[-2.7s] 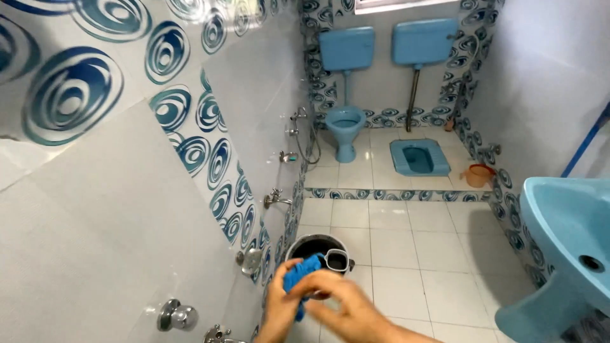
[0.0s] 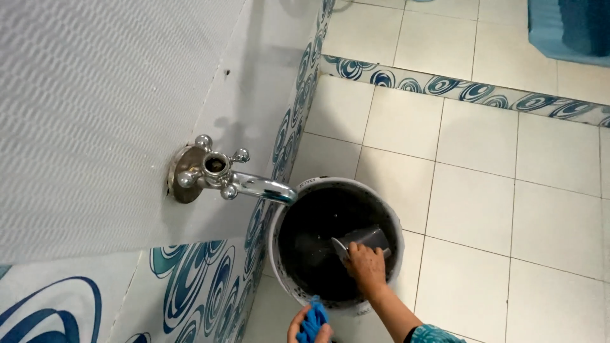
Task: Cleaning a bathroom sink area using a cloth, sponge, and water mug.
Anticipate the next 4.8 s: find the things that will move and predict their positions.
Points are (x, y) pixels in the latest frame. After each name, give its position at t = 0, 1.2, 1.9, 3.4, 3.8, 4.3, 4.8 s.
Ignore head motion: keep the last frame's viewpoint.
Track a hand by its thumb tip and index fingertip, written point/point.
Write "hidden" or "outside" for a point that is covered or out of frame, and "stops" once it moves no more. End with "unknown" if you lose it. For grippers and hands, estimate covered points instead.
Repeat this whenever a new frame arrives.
blue cloth: (313, 322) (515, 322) hidden hidden hidden hidden hidden
grey mug with white rim: (362, 245) outside hidden hidden hidden hidden hidden
left hand: (324, 320)/(307, 309) (526, 319)/(520, 293) unknown
right hand: (345, 259)/(353, 249) outside unknown

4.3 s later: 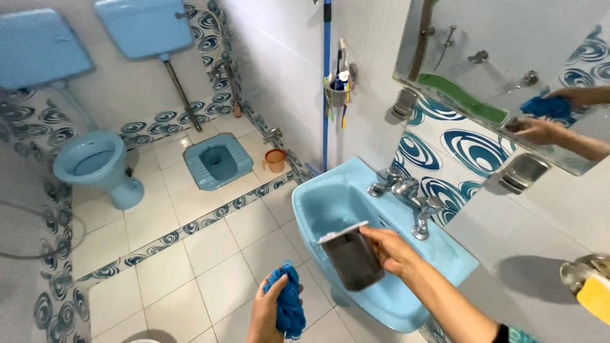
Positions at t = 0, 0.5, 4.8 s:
blue cloth: (288, 301) (294, 306) outside
grey mug with white rim: (352, 256) (416, 194) hidden
yellow soap bar: (596, 298) (596, 298) outside
right hand: (364, 228)/(358, 232) (439, 164)/(433, 168) outside

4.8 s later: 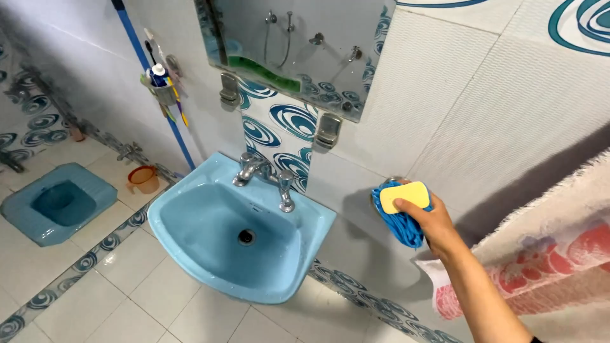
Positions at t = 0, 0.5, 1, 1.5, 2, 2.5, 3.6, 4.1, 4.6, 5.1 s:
blue cloth: (401, 221) (358, 243) (354, 244) (385, 188) (404, 177) (379, 186) (412, 182) (402, 183) (398, 183) (409, 188)
yellow soap bar: (404, 197) (362, 220) (339, 221) (324, 242) (324, 253) (334, 245) (320, 245) (326, 241) (329, 243) (322, 254)
right hand: (397, 203)/(397, 187) (358, 218)/(358, 211) (337, 218)/(330, 214) (393, 182)/(390, 166) (384, 188)/(382, 175) (379, 198)/(371, 196) (396, 190)/(393, 178) (387, 191)/(382, 182) (381, 193)/(380, 185) (391, 189)/(391, 183)

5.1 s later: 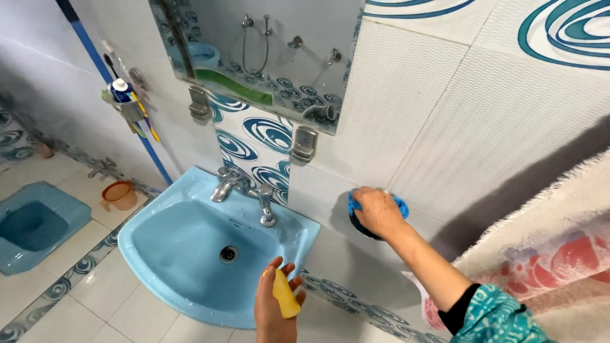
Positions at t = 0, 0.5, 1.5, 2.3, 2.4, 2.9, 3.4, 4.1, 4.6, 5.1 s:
blue cloth: (376, 206) (377, 206) (393, 227) (394, 242) (377, 237) (353, 237) (365, 196) (370, 228) (369, 235) (372, 242)
yellow soap bar: (285, 293) (295, 293) (301, 296) (278, 305) (275, 306) (273, 307) (282, 301) (277, 303) (281, 294) (275, 289)
left hand: (271, 269)/(281, 259) (283, 267)/(293, 259) (288, 269)/(298, 261) (263, 280)/(272, 269) (264, 280)/(273, 269) (259, 279)/(267, 270) (269, 276)/(277, 267) (264, 278)/(273, 269) (269, 270)/(280, 259) (263, 267)/(276, 255)
right hand: (358, 209)/(357, 201) (357, 211)/(357, 202) (398, 220)/(400, 214) (413, 227)/(398, 218) (396, 219)/(379, 210) (362, 223)/(358, 231) (366, 204)/(366, 184) (363, 243)/(364, 231) (372, 251)/(362, 234) (380, 220)/(375, 223)

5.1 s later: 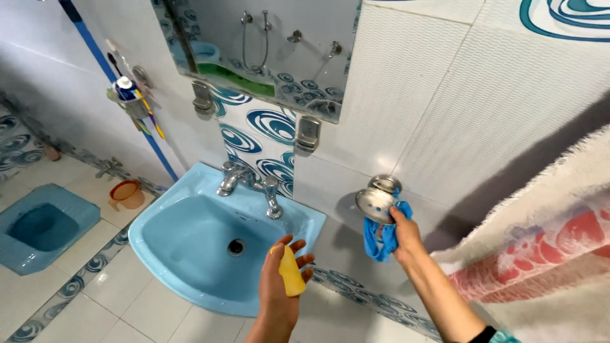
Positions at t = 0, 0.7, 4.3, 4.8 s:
blue cloth: (383, 232) (255, 250) (86, 338) (124, 248)
grey mug with white rim: hidden hidden (107, 252) (216, 237)
yellow soap bar: (291, 271) hidden outside (103, 255)
left hand: (281, 249)/(292, 239) (236, 253)/(256, 244) (48, 331)/(91, 306) (89, 233)/(122, 228)
right hand: (391, 211)/(385, 215) (246, 268)/(251, 236) (187, 259)/(193, 254) (252, 252)/(256, 251)

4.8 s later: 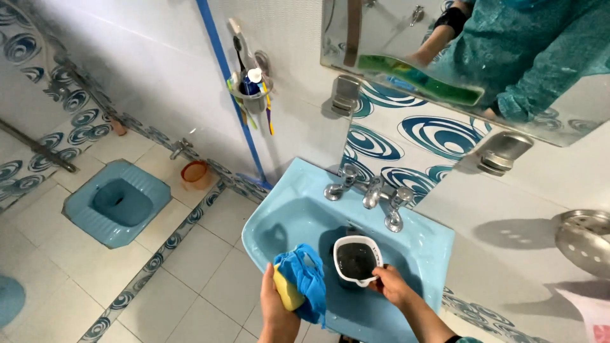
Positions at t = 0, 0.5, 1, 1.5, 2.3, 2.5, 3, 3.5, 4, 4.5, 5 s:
blue cloth: (305, 282) (302, 253) (288, 206) (296, 201) (323, 221) (312, 207) (311, 203) (308, 218) (338, 219) (374, 236) (361, 224)
grey mug with white rim: (357, 260) (368, 241) stops
yellow soap bar: (287, 289) (281, 243) (282, 197) (290, 192) (299, 197) (301, 198) (308, 189) (316, 201) (347, 222) outside (584, 187)
left hand: (269, 265)/(295, 259) (280, 226)/(299, 234) (277, 203)/(303, 206) (288, 199)/(298, 197) (316, 214)/(324, 208) (300, 200)/(317, 200) (305, 206)/(317, 205) (311, 203)/(305, 208) (339, 211)/(342, 210) (368, 218)/(368, 218) (350, 209)/(354, 209)
right hand: (371, 268)/(372, 265) (368, 244)/(365, 243) (281, 208)/(287, 195) (297, 203)/(303, 192) (332, 201)/(334, 197) (308, 205)/(311, 197) (308, 200)/(315, 189) (323, 213)/(324, 204) (348, 227)/(355, 216) outside (370, 230)/(395, 206)

